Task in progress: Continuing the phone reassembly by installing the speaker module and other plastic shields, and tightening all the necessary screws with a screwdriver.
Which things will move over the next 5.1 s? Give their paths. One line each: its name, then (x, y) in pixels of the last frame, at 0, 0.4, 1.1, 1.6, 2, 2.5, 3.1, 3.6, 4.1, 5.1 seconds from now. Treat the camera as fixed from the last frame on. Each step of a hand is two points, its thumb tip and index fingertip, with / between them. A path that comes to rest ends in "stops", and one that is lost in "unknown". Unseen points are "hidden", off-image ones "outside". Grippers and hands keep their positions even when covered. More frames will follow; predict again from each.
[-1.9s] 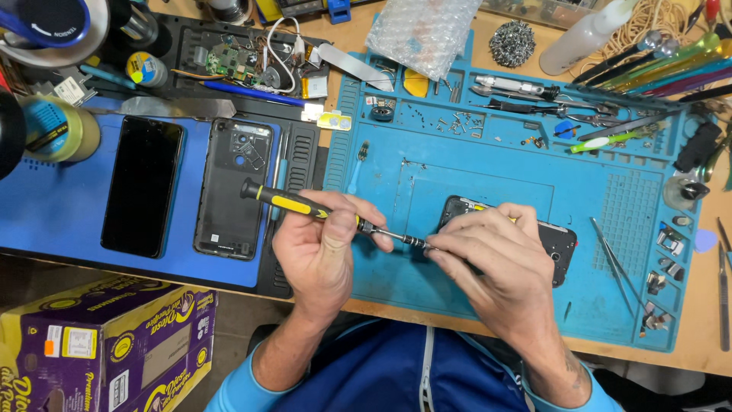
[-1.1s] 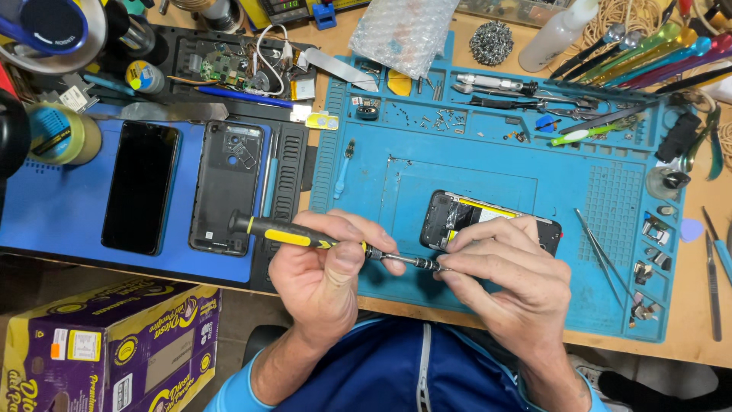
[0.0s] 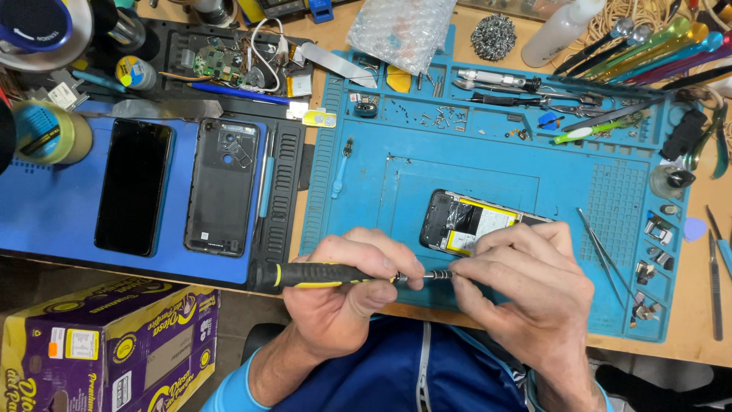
black and yellow screwdriver: (341, 276) (342, 243) (403, 224) (481, 234) (463, 226) (441, 216) hidden hidden (434, 211) (301, 185)
left hand: (383, 285)/(385, 271) (374, 250)/(377, 240) (437, 212)/(431, 212) (465, 215)/(467, 225) (458, 202)/(467, 214) (482, 242)/(471, 200) (447, 195)/(451, 215) (445, 196)/(449, 211) (484, 244)/(478, 192) (317, 182)/(316, 179)
right hand: (454, 259)/(454, 278) (453, 259)/(463, 237) (459, 244)/(453, 234) (436, 227)/(449, 251) (472, 196)/(440, 198) (466, 182)/(443, 184) (488, 195)/(439, 185) (454, 222)/(439, 201) (477, 213)/(444, 213) (475, 119)/(487, 122)

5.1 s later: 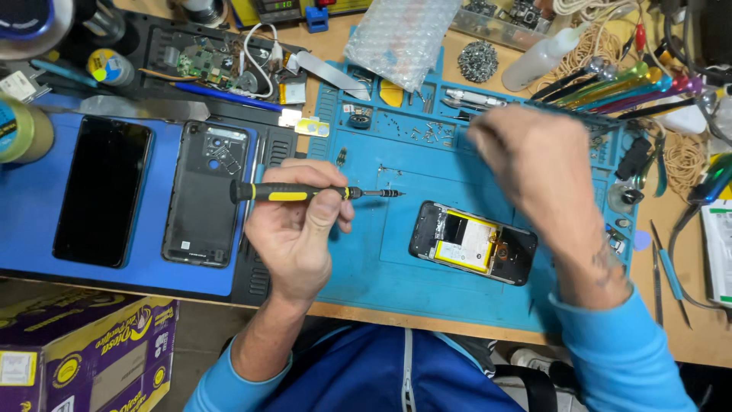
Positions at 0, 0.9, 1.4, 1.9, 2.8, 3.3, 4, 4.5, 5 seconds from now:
black and yellow screwdriver: (311, 192) (318, 206) (333, 214) (340, 248) (360, 300) (364, 311) (399, 248) (474, 239) hidden
left hand: (330, 190)/(324, 186) (342, 200)/(336, 191) (359, 204)/(358, 198) (346, 255)/(343, 245) (365, 305)/(358, 288) (386, 322)/(372, 301) (427, 240)/(415, 235) (471, 216)/(473, 233) (471, 227)/(470, 227)
right hand: (468, 134)/(479, 137) (424, 213)/(420, 173) (415, 214)/(410, 173) (444, 251)/(440, 252) (472, 292)/(466, 285) (472, 296)/(471, 288) (445, 257)/(456, 240) (517, 253)/(526, 224) (499, 204)/(450, 196)

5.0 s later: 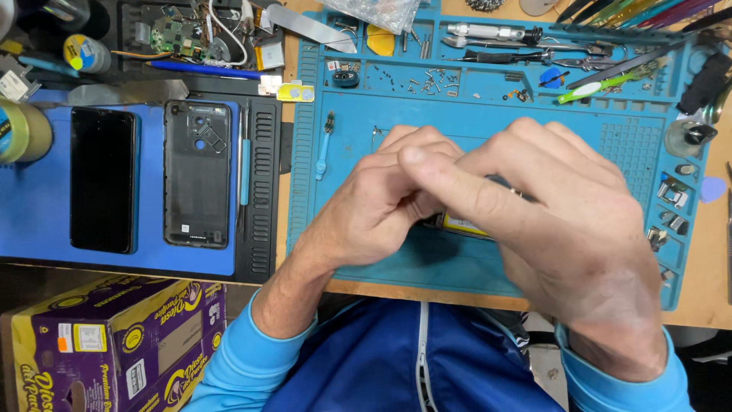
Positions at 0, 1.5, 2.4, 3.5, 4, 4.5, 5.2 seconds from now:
black and yellow screwdriver: hidden (237, 233) (291, 208) (287, 214) (248, 201) (281, 240) (286, 349)
left hand: (450, 194)/(458, 192) (265, 224)/(269, 219) (322, 191)/(325, 183) (323, 195)/(322, 187) (257, 202)/(271, 194) (287, 251)/(300, 236) (316, 353)/(324, 351)
right hand: (473, 164)/(412, 160) (406, 233)/(395, 205) (383, 214)/(366, 174) (392, 209)/(376, 176) (395, 212)/(384, 182) (420, 231)/(416, 236) (439, 281)/(438, 276)

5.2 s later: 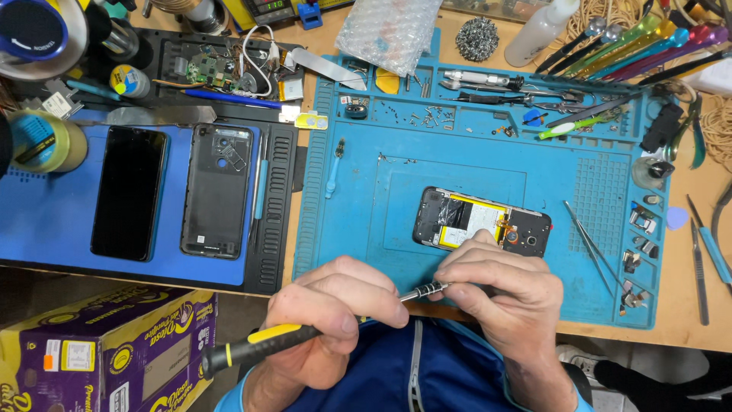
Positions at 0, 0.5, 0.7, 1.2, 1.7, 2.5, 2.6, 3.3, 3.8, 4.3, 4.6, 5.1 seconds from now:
black and yellow screwdriver: (315, 326) (313, 332) (316, 337) (342, 265) (382, 243) hidden hidden (432, 217) (401, 217) (368, 217) (347, 217) (279, 229)
left hand: (341, 329)/(345, 331) (339, 334)/(344, 332) (348, 343)/(347, 333) (374, 264)/(369, 251) (413, 232)/(408, 230) (454, 242)/(448, 210) (442, 223)/(430, 228) (453, 273)/(448, 199) (443, 226)/(436, 210) (448, 232)/(442, 233) (395, 232)/(390, 221) (304, 224)/(300, 216)
right hand: (441, 284)/(440, 281) (448, 291)/(443, 290) (446, 289)/(444, 289) (461, 250)/(475, 229) (463, 243)/(470, 225) (418, 208)/(461, 230) (444, 217)/(416, 205) (439, 198)/(437, 186) (426, 205)/(416, 184) (441, 215)/(427, 199) (472, 296)/(514, 195) (400, 242)/(406, 191)

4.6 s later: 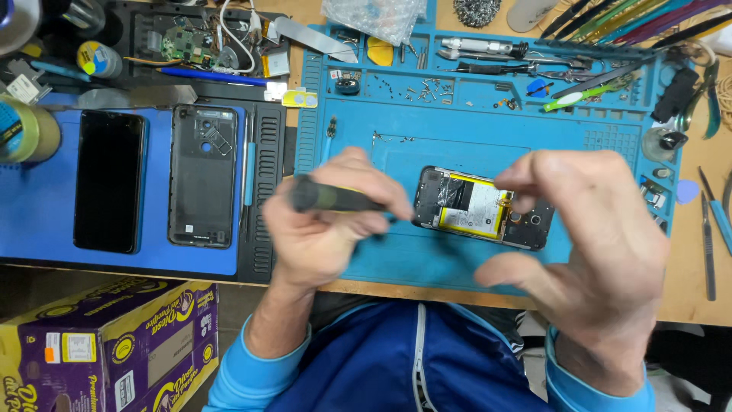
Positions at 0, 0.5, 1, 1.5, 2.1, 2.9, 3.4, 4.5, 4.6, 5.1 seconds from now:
black and yellow screwdriver: (341, 199) (268, 215) (279, 219) (302, 192) (303, 189) (304, 243) (314, 287) (394, 228) (400, 228) (484, 226)
left hand: (394, 214)/(388, 203) (295, 209)/(291, 200) (309, 198)/(307, 195) (328, 174)/(328, 163) (332, 170)/(329, 162) (304, 247)/(310, 243) (344, 295)/(338, 277) (430, 215)/(418, 212) (434, 217)/(422, 213) (469, 210)/(482, 215)
right hand: (479, 280)/(522, 170) (399, 224)/(404, 170) (385, 217)/(383, 145) (382, 223)/(371, 155) (379, 221)/(363, 161) (423, 226)/(420, 230) (437, 250)/(436, 259) (453, 228)/(448, 208) (460, 226)/(455, 206) (464, 209)/(459, 242)

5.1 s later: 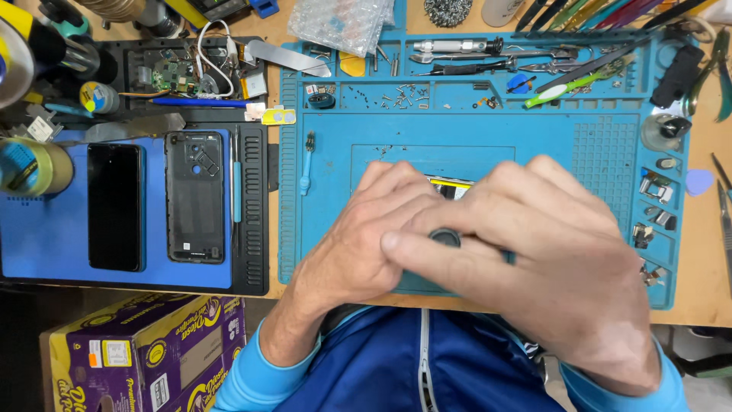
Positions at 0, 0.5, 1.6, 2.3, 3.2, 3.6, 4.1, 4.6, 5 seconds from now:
black and yellow screwdriver: (441, 237) (409, 214) hidden hidden (261, 231) (258, 230) (258, 236) (237, 234) (244, 250)
left hand: (422, 223)/(449, 224) (444, 212)/(432, 196) (428, 204)/(433, 235) (406, 205)/(421, 231) (290, 214)/(282, 208) (285, 211)/(279, 210) (282, 218)/(281, 218) (244, 228)/(251, 229) (254, 247)/(257, 240)
right hand: (417, 222)/(414, 255) (395, 214)/(388, 176) (456, 205)/(398, 212) (433, 220)/(384, 214) (378, 222)/(362, 189) (382, 212)/(360, 184) (382, 209)/(360, 176) (367, 248)/(364, 206) (373, 254)/(375, 249)

